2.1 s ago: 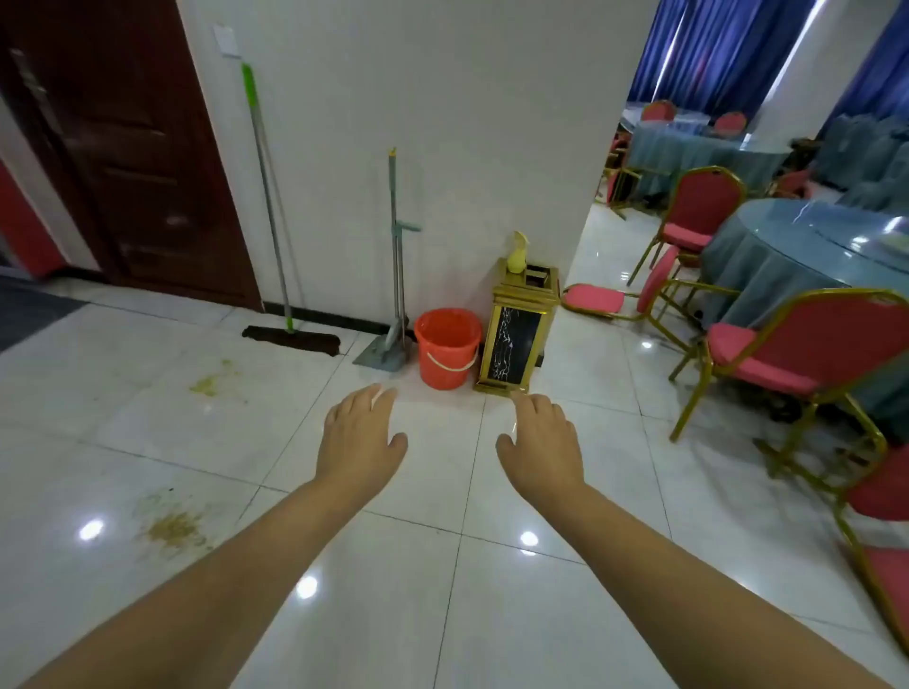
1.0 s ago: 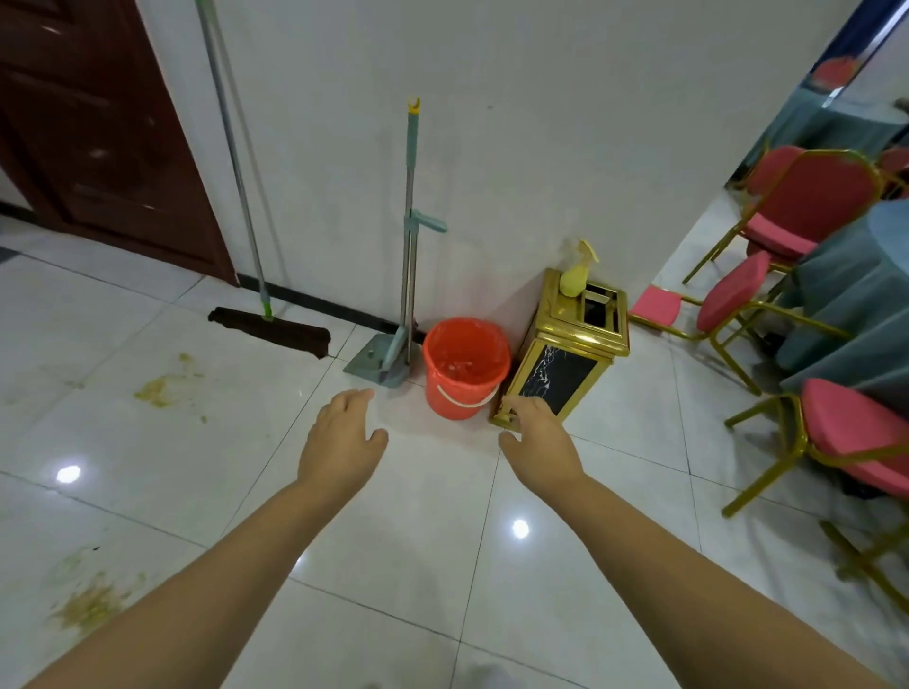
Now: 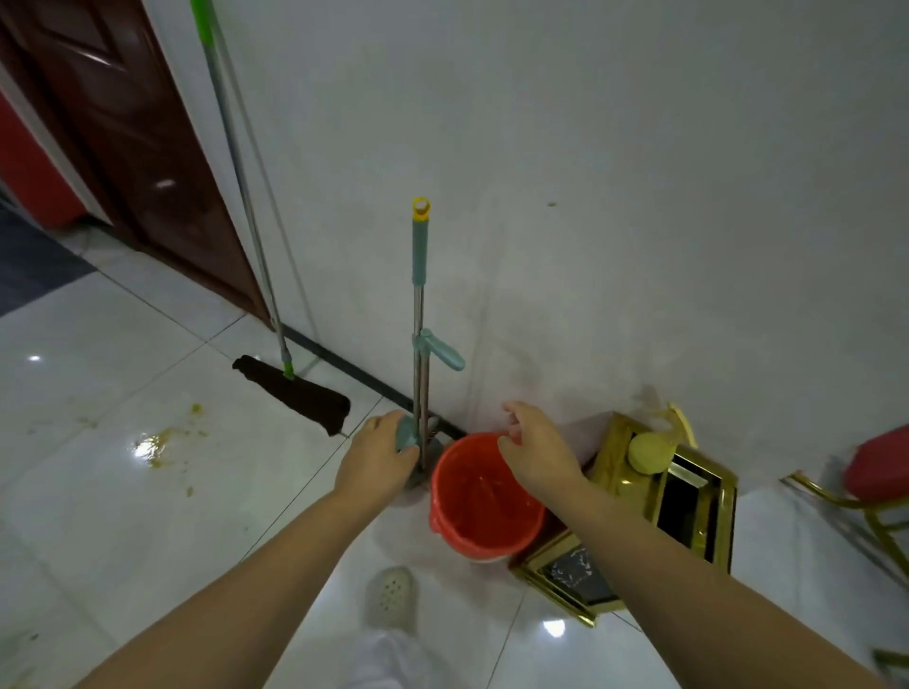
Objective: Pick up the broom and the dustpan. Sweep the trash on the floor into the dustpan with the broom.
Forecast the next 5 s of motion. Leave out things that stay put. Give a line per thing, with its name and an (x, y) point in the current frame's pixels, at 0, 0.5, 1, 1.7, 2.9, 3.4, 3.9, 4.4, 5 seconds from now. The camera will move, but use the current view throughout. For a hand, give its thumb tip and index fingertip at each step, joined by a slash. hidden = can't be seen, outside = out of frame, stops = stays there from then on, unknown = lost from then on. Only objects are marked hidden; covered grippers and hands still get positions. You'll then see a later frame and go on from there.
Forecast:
teal broom with yellow-tipped handle: (419, 327) (419, 327) (419, 327) (318, 396) (162, 638) outside outside outside outside
teal long-handled dustpan: (408, 435) (408, 435) (381, 354) (398, 430) outside outside outside outside outside
left hand: (413, 441)/(405, 410) (445, 354)/(445, 356) (432, 335)/(431, 342) (336, 396)/(372, 402) outside outside outside outside outside
right hand: (502, 437)/(505, 403) (491, 344)/(498, 325) (475, 338)/(477, 322) (407, 348)/(393, 344) outside outside outside outside outside

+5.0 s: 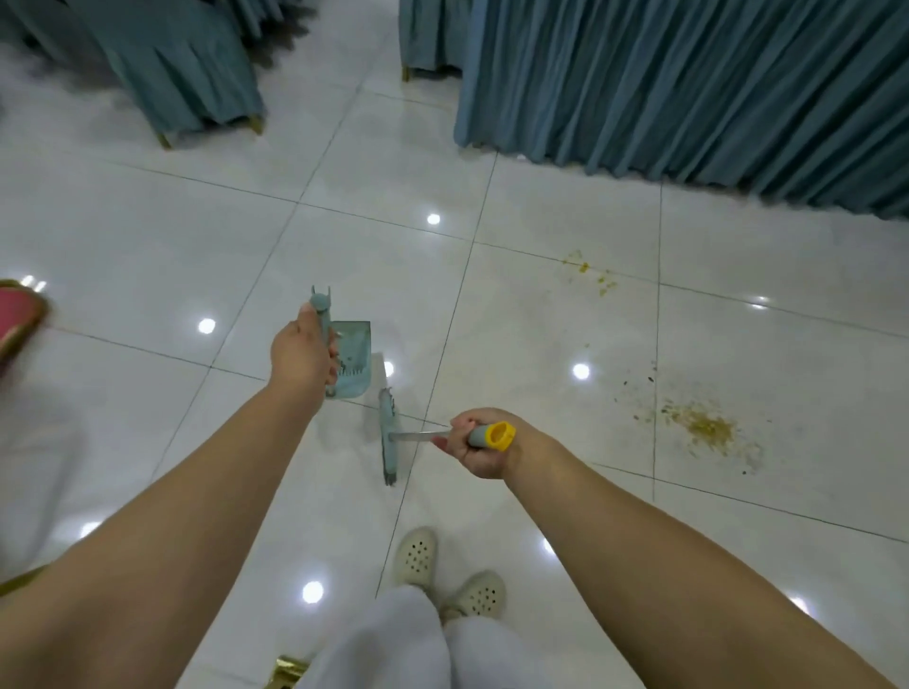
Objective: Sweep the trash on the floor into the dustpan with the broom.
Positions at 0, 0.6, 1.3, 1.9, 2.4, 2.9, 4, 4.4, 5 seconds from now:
teal broom with yellow-tipped handle: (423, 436) (503, 423) (527, 408) (529, 405) (715, 401) (705, 371) (727, 300) (675, 262) (686, 240)
teal long-handled dustpan: (348, 359) (379, 376) (423, 344) (403, 315) (539, 339) (599, 310) (593, 190) (582, 184) (592, 194)
left hand: (305, 301)/(334, 339) (329, 320)/(358, 345) (389, 291)/(412, 322) (411, 294)/(438, 312) (539, 312)/(563, 334) (580, 290)/(607, 315) (591, 173)/(592, 197) (593, 173)/(589, 202) (614, 179)/(610, 208)
right hand: (454, 433)/(449, 429) (544, 426)/(539, 424) (561, 431)/(553, 429) (558, 412)/(557, 409) (755, 411)/(738, 408) (737, 393)/(729, 388) (761, 303)/(750, 313) (710, 274)/(703, 275) (713, 248)/(713, 245)

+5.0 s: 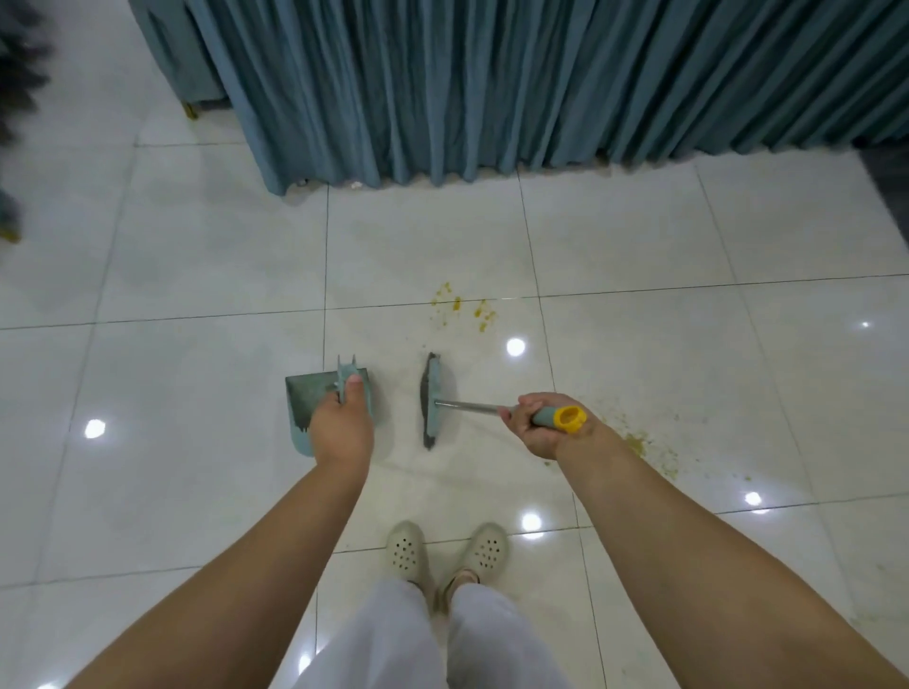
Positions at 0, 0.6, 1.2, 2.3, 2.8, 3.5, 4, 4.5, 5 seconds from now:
teal broom with yellow-tipped handle: (480, 408) (655, 418) (662, 384) (708, 325) (659, 252) (771, 414) (824, 544) (692, 585) (716, 622)
teal long-handled dustpan: (324, 401) (515, 382) (539, 354) (614, 208) (595, 197) (675, 318) (688, 475) (604, 537) (554, 617)
left hand: (348, 371)/(363, 400) (505, 360)/(507, 392) (536, 329)/(538, 364) (619, 206)/(615, 241) (614, 212)/(607, 241) (691, 315)/(671, 343) (699, 457)/(690, 485) (614, 526)/(613, 555) (544, 603)/(559, 637)
right hand: (518, 405)/(516, 404) (712, 427)/(699, 423) (711, 393)/(701, 392) (750, 334)/(725, 341) (693, 266)/(680, 270) (837, 446)/(804, 440) (877, 575)/(856, 566) (747, 606)/(727, 592) (790, 655)/(765, 632)

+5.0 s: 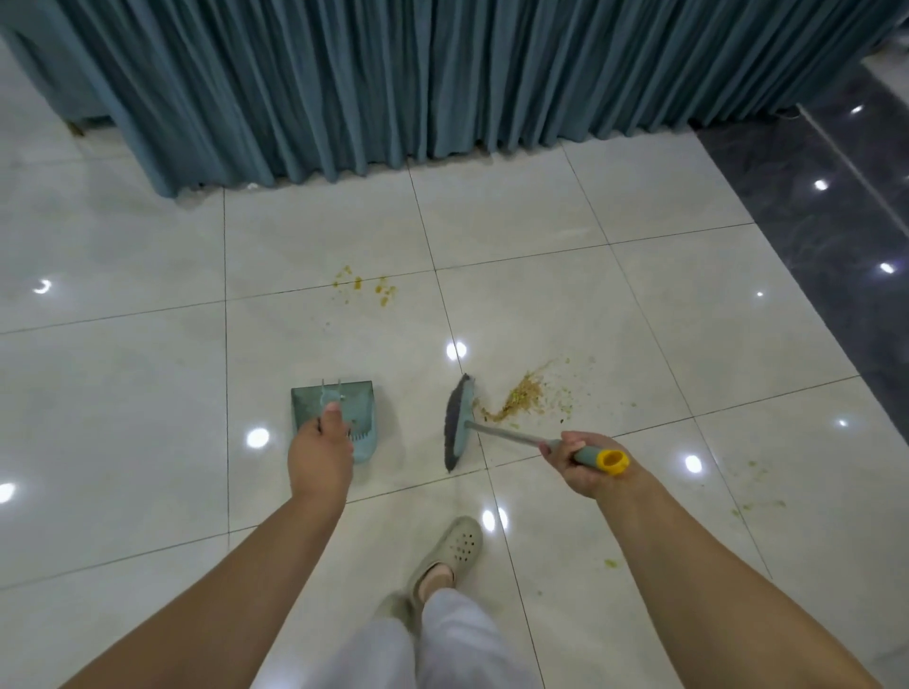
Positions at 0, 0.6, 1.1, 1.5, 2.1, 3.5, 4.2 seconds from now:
teal broom with yellow-tipped handle: (514, 436) (440, 452) (430, 427) (501, 452) (459, 552) (530, 421) (589, 371)
teal long-handled dustpan: (338, 412) (272, 470) (241, 488) (281, 496) (288, 506) (393, 350) (451, 292)
left hand: (326, 399)/(347, 431) (259, 456)/(283, 489) (234, 468)/(255, 508) (263, 470)/(285, 508) (297, 478)/(315, 521) (391, 332)/(403, 367) (448, 270)/(454, 304)
right hand: (562, 440)/(556, 439) (478, 461)/(470, 456) (486, 420)/(478, 420) (559, 460)/(540, 461) (520, 558)/(511, 558) (573, 426)/(566, 429) (630, 384)/(626, 382)

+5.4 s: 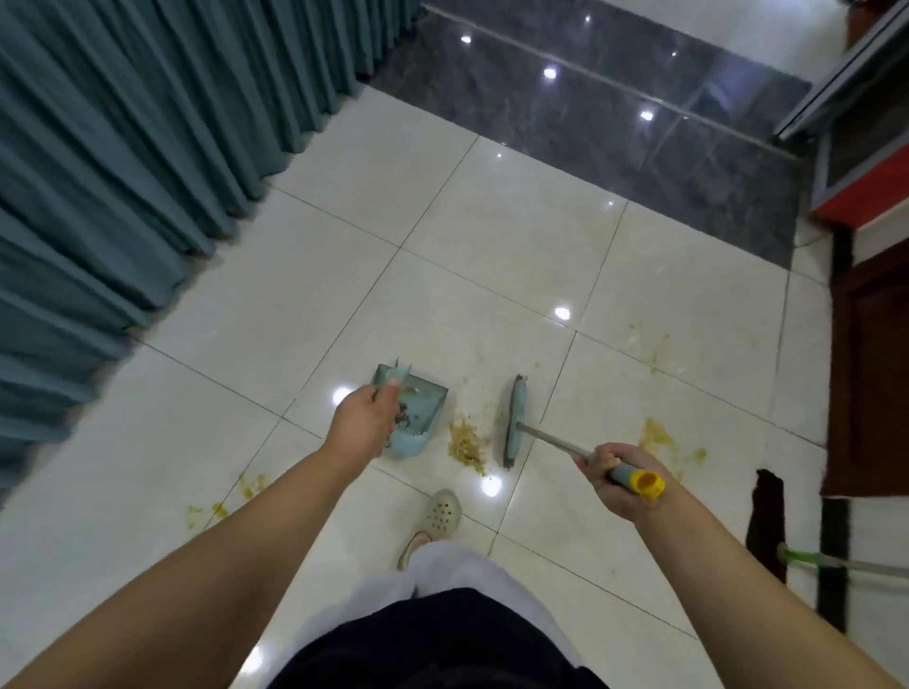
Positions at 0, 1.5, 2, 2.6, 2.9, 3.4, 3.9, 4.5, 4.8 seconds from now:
teal broom with yellow-tipped handle: (560, 443) (512, 416) (515, 402) (553, 420) (524, 378) (562, 441) (581, 515) (536, 375) (577, 375)
teal long-handled dustpan: (409, 409) (479, 270) (467, 245) (488, 255) (483, 251) (498, 244) (521, 276) (520, 263) (523, 247)
left hand: (393, 375)/(396, 410) (483, 260)/(466, 287) (493, 246)/(472, 272) (488, 240)/(474, 266) (489, 239)/(471, 268) (510, 243)/(491, 271) (520, 262)/(504, 287) (526, 255)/(504, 280) (527, 239)/(512, 266)
right hand: (594, 457)/(586, 451) (500, 418)/(501, 421) (509, 426)/(511, 427) (553, 430)/(550, 430) (518, 388)/(516, 391) (557, 455)/(547, 453) (583, 513)/(582, 521) (528, 398)/(526, 395) (571, 397)/(566, 398)

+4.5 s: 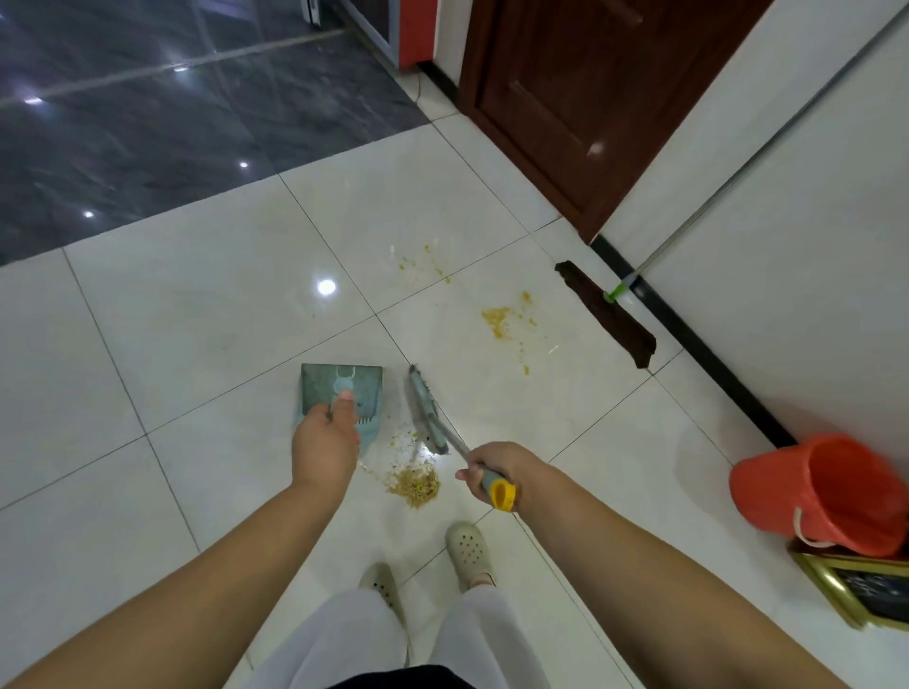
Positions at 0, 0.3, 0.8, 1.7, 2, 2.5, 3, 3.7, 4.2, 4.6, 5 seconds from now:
teal broom with yellow-tipped handle: (454, 442) (476, 403) (474, 345) (516, 316) (466, 319) (438, 310) (369, 348) (428, 231) (405, 163) (403, 188) (432, 261)
teal long-handled dustpan: (344, 398) (327, 383) (341, 338) (394, 314) (362, 337) (270, 384) (224, 379) (293, 239) (327, 191) (325, 219) (344, 288)
left hand: (339, 387)/(350, 427) (322, 373)/(340, 408) (342, 327)/(366, 354) (386, 306)/(407, 324) (355, 331)/(384, 352) (260, 384)/(294, 393) (225, 368)/(260, 384) (295, 223)/(321, 249) (319, 189)/(343, 205) (315, 229)/(343, 237) (341, 282)/(369, 289)
right hand: (474, 467)/(469, 466) (495, 426)/(489, 427) (491, 355)/(488, 361) (533, 329)/(532, 332) (498, 327)/(494, 328) (450, 315)/(451, 321) (398, 359)/(399, 357) (451, 242)/(451, 242) (435, 174)/(437, 169) (426, 197)/(425, 199) (471, 266)/(472, 267)

